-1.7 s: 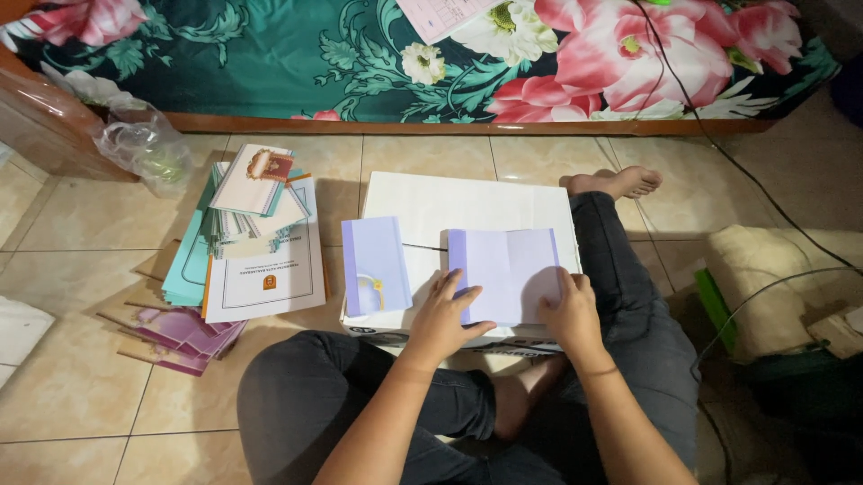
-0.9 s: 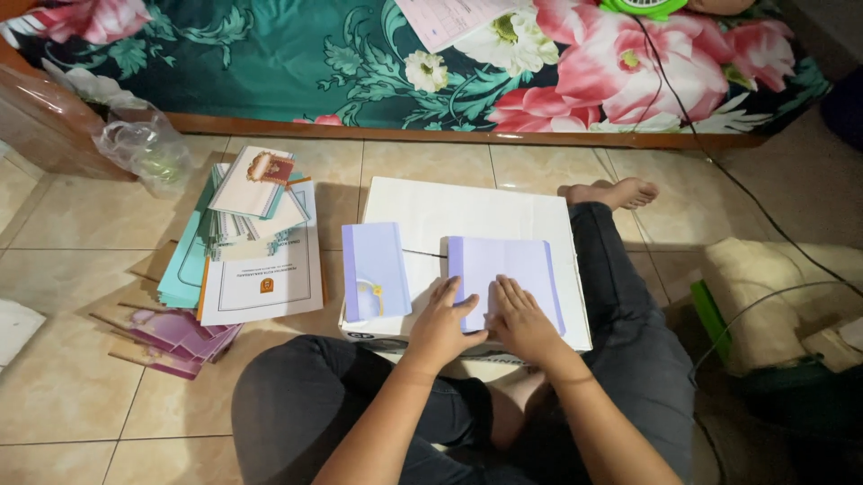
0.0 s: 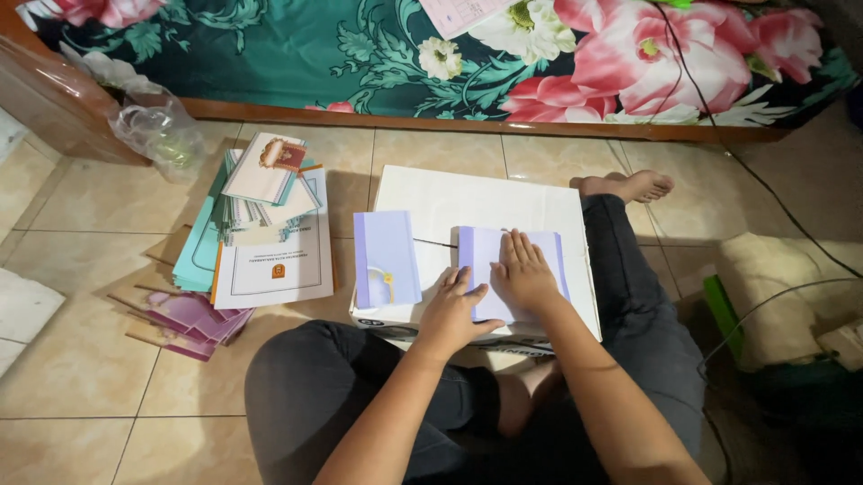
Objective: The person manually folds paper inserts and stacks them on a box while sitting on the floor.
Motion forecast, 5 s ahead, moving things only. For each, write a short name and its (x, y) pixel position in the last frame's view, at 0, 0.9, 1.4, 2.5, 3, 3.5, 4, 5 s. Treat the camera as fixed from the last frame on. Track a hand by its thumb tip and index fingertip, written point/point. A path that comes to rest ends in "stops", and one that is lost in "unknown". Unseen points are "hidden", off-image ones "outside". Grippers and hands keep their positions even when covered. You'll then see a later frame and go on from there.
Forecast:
lavender folded paper card: (387, 259) (387, 259) (381, 257) (527, 268) (517, 275) (514, 276) stops
left hand: (499, 326)/(485, 288) (495, 326)/(484, 289) (348, 259)/(337, 254) (471, 286)/(470, 277) (480, 305)/(482, 287) (497, 327)/(479, 289) stops
right hand: (494, 265)/(508, 238) (499, 318)/(509, 285) (400, 304)/(414, 266) (543, 288)/(565, 268) (553, 284)/(574, 256) (545, 285)/(567, 262) (522, 303)/(523, 283) (490, 263)/(504, 238)

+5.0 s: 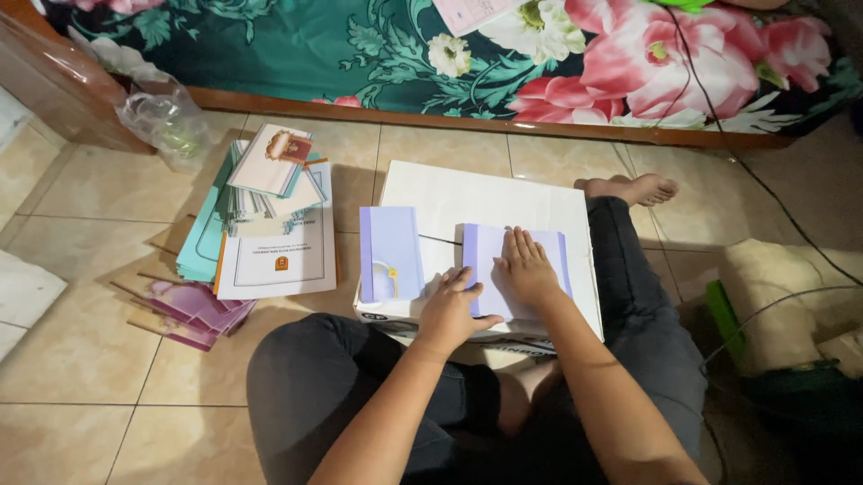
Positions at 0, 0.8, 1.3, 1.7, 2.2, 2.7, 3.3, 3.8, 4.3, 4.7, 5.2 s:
lavender folded paper card: (391, 253) (391, 253) (391, 253) (389, 244) (418, 233) (523, 267) (519, 272) stops
left hand: (499, 321)/(480, 286) (496, 324)/(478, 288) (382, 255)/(376, 249) (386, 261)/(363, 256) (406, 255)/(406, 256) (478, 280)/(467, 253) (503, 319)/(479, 277) stops
right hand: (496, 260)/(511, 236) (496, 284)/(512, 257) (436, 296)/(447, 260) (403, 293)/(427, 262) (406, 280)/(441, 255) (565, 295)/(573, 285) (556, 301)/(578, 272) (504, 276)/(513, 247) (507, 301)/(514, 269) (504, 278)/(515, 249) (498, 251)/(512, 227)

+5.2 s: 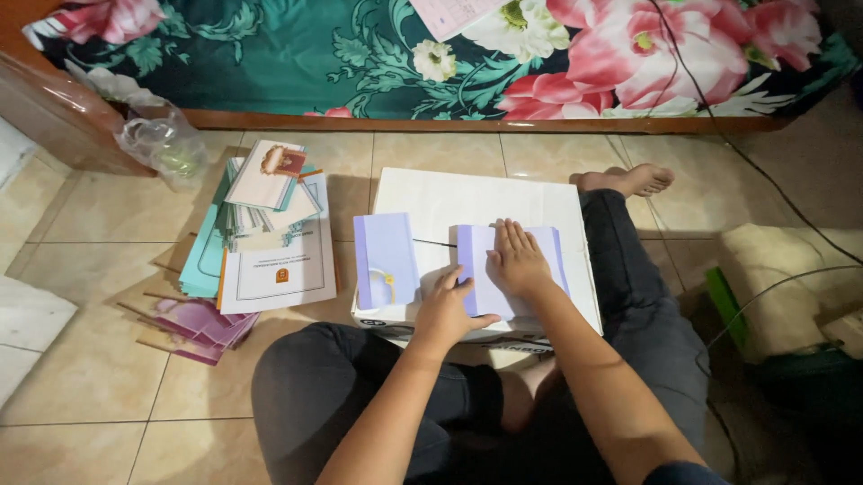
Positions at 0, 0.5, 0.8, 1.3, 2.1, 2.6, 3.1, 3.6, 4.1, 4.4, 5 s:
lavender folded paper card: (386, 260) (386, 260) (386, 260) (377, 244) (517, 261) (514, 275) (501, 273) stops
left hand: (497, 320)/(471, 281) (474, 312)/(458, 281) (356, 271)/(344, 264) (372, 268)/(362, 255) (468, 271)/(460, 249) (505, 324)/(489, 283) (499, 321)/(490, 284) stops
right hand: (491, 253)/(503, 228) (497, 301)/(501, 282) (412, 301)/(408, 267) (391, 318)/(389, 279) (562, 300)/(568, 281) (560, 309)/(567, 278) (517, 311)/(514, 286) (500, 304)/(510, 273) (492, 265)/(505, 239) (501, 304)/(508, 274) (502, 304)/(509, 274)

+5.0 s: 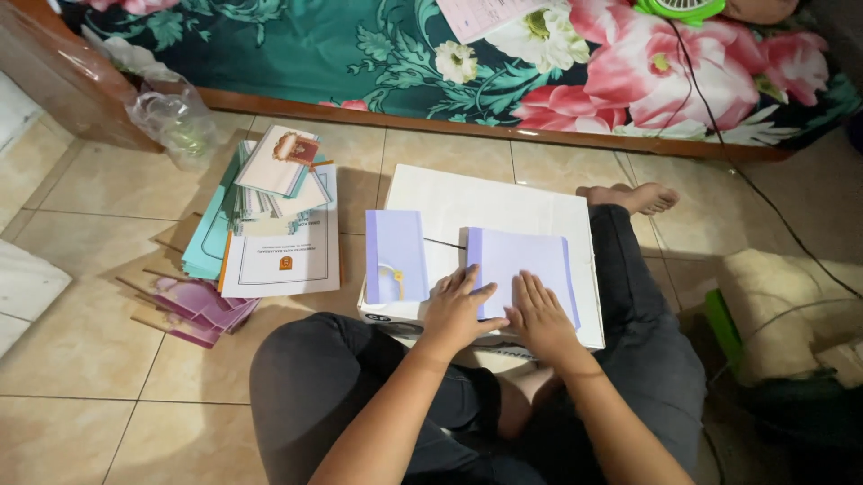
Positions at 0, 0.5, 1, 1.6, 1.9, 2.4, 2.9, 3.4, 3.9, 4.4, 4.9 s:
lavender folded paper card: (396, 256) (396, 256) (391, 248) (499, 266) (526, 272) stops
left hand: (507, 322)/(495, 286) (394, 253)/(384, 248) (375, 261)/(360, 249) (463, 276)/(462, 273) (476, 277)/(473, 258) (511, 318)/(494, 283) (513, 322)/(493, 278) (507, 323)/(495, 284) (507, 325)/(493, 285) (507, 324)/(492, 284) (492, 315)/(480, 286)
right hand: (510, 308)/(519, 278) (444, 308)/(449, 271) (403, 297)/(421, 262) (500, 294)/(508, 280) (557, 287)/(577, 272) (565, 285)/(574, 278) (567, 287)/(580, 277) (543, 298)/(543, 271) (513, 288)/(519, 258) (505, 259)/(516, 232) (514, 339)/(518, 309)

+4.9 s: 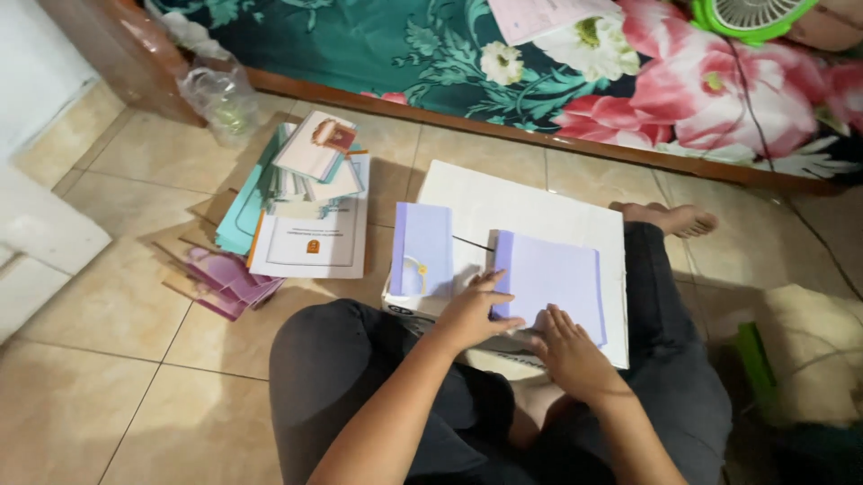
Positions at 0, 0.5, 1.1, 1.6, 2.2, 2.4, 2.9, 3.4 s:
lavender folded paper card: (422, 249) (419, 248) (487, 240) (556, 278) (549, 287) stops
left hand: (516, 320)/(506, 290) (406, 256)/(391, 247) (474, 264)/(471, 263) (515, 287)/(503, 268) (528, 335)/(518, 289) stops
right hand: (535, 347)/(542, 317) (424, 302)/(442, 262) (486, 292)/(507, 258) (599, 316)/(622, 292) (586, 327)/(606, 293) (560, 323)/(561, 295) (537, 311)/(543, 280) (533, 266)/(545, 243)

